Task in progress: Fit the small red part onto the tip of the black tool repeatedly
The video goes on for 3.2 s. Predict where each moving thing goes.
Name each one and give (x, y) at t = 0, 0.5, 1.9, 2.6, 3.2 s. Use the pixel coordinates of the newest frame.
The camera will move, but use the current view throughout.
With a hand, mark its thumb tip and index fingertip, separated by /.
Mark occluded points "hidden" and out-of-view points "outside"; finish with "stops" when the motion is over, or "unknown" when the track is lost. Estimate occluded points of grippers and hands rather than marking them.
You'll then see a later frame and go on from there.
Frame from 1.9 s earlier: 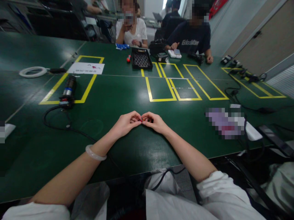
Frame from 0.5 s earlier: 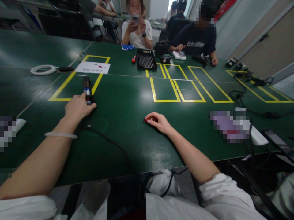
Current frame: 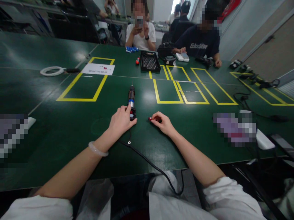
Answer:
black electric screwdriver with cord: (131, 103) (143, 109) (118, 99) (83, 90) (82, 88)
small red part: (150, 119) (148, 121) (118, 110) (82, 101) (94, 94)
left hand: (136, 118)/(131, 107) (145, 125)/(143, 112) (122, 112)/(116, 101) (89, 102)/(78, 97) (99, 97)/(96, 95)

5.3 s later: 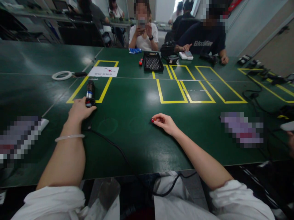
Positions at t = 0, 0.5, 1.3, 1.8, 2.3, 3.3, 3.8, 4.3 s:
black electric screwdriver with cord: hidden (120, 100) (145, 109) (147, 109) (147, 109) (107, 92) (87, 90) (86, 91)
small red part: (153, 120) (153, 120) (152, 120) (151, 121) (150, 120) (104, 103) (84, 99) (82, 95)

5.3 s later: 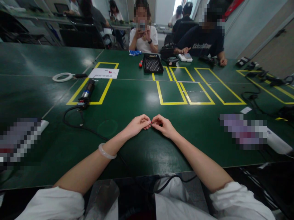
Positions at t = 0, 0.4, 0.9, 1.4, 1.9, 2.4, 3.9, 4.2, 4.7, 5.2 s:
black electric screwdriver with cord: (86, 94) (86, 94) (91, 94) (93, 94) (143, 108) (149, 112) (96, 98) (82, 96) (80, 96) (81, 98)
small red part: (151, 123) (151, 123) (150, 123) (149, 124) (152, 121) (153, 123) (94, 108) (78, 108) (77, 108) (106, 99)
right hand: (151, 125)/(152, 124) (152, 125)/(152, 122) (152, 125)/(151, 122) (151, 126)/(150, 122) (154, 123)/(154, 122) stops

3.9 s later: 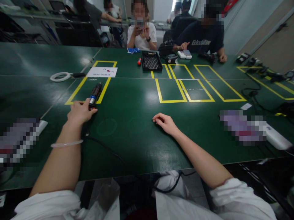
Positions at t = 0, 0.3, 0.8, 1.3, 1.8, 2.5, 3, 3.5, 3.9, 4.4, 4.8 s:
black electric screwdriver with cord: (94, 97) (79, 95) (78, 95) (78, 97) (78, 97) (78, 97) (78, 97) (78, 97) (79, 97) (113, 99) (143, 107)
small red part: (92, 108) (77, 107) (76, 107) (104, 97) (150, 123) (151, 121) (151, 121) (150, 121) (151, 121) (151, 120) (152, 119)
left hand: (98, 108)/(90, 101) (83, 109)/(75, 101) (81, 109)/(70, 106) (105, 101)/(106, 98) (151, 123)/(150, 122) (150, 123)/(149, 120) (151, 125)/(152, 121) (90, 106)/(72, 98) (86, 111)/(74, 104) (120, 113)/(112, 103) (146, 123)/(143, 109)
right hand: (156, 120)/(153, 120) (156, 120)/(153, 120) (156, 120)/(153, 121) (155, 120)/(152, 121) (151, 125)/(151, 123) (151, 123)/(151, 120) (152, 124)/(152, 121) (152, 124)/(152, 121) (152, 123)/(152, 120) (152, 122)/(152, 118) (153, 119)/(154, 117)

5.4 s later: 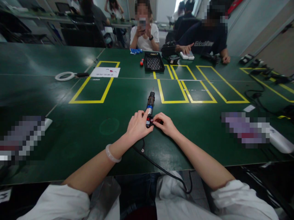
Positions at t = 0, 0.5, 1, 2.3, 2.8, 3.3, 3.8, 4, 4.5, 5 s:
black electric screwdriver with cord: (150, 109) (149, 108) (137, 102) (86, 93) stops
small red part: (153, 122) (152, 120) (136, 113) (82, 102) (140, 111) (153, 122) stops
left hand: (152, 125)/(150, 111) (154, 122)/(148, 109) (139, 114)/(133, 103) (87, 104)/(81, 104) (142, 112)/(142, 109) (155, 121)/(152, 122) (154, 121)/(152, 121) (154, 123)/(152, 121) (154, 124)/(152, 121) (98, 103)/(80, 94)

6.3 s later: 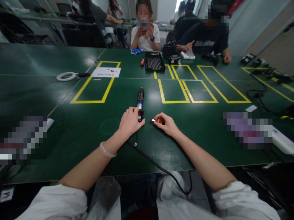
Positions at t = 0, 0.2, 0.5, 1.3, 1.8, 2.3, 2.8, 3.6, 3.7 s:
black electric screwdriver with cord: (140, 105) (146, 108) (149, 110) (149, 109) (121, 97) (85, 94) stops
small red part: (153, 121) (154, 120) (153, 123) (151, 121) (119, 108) (85, 105) (84, 104) (152, 120) (151, 122)
left hand: (143, 119)/(139, 110) (148, 123)/(145, 113) (151, 126)/(148, 115) (151, 123)/(148, 109) (123, 109)/(117, 99) (91, 104)/(81, 99) (90, 105)/(83, 103) (153, 120)/(150, 119) (153, 121)/(149, 121)
right hand: (154, 123)/(155, 120) (155, 122)/(156, 119) (154, 124)/(154, 124) (155, 122)/(153, 121) (157, 119)/(155, 120) (155, 119)/(154, 120) (154, 117)/(154, 119) (152, 123)/(152, 118) (151, 125)/(151, 120)

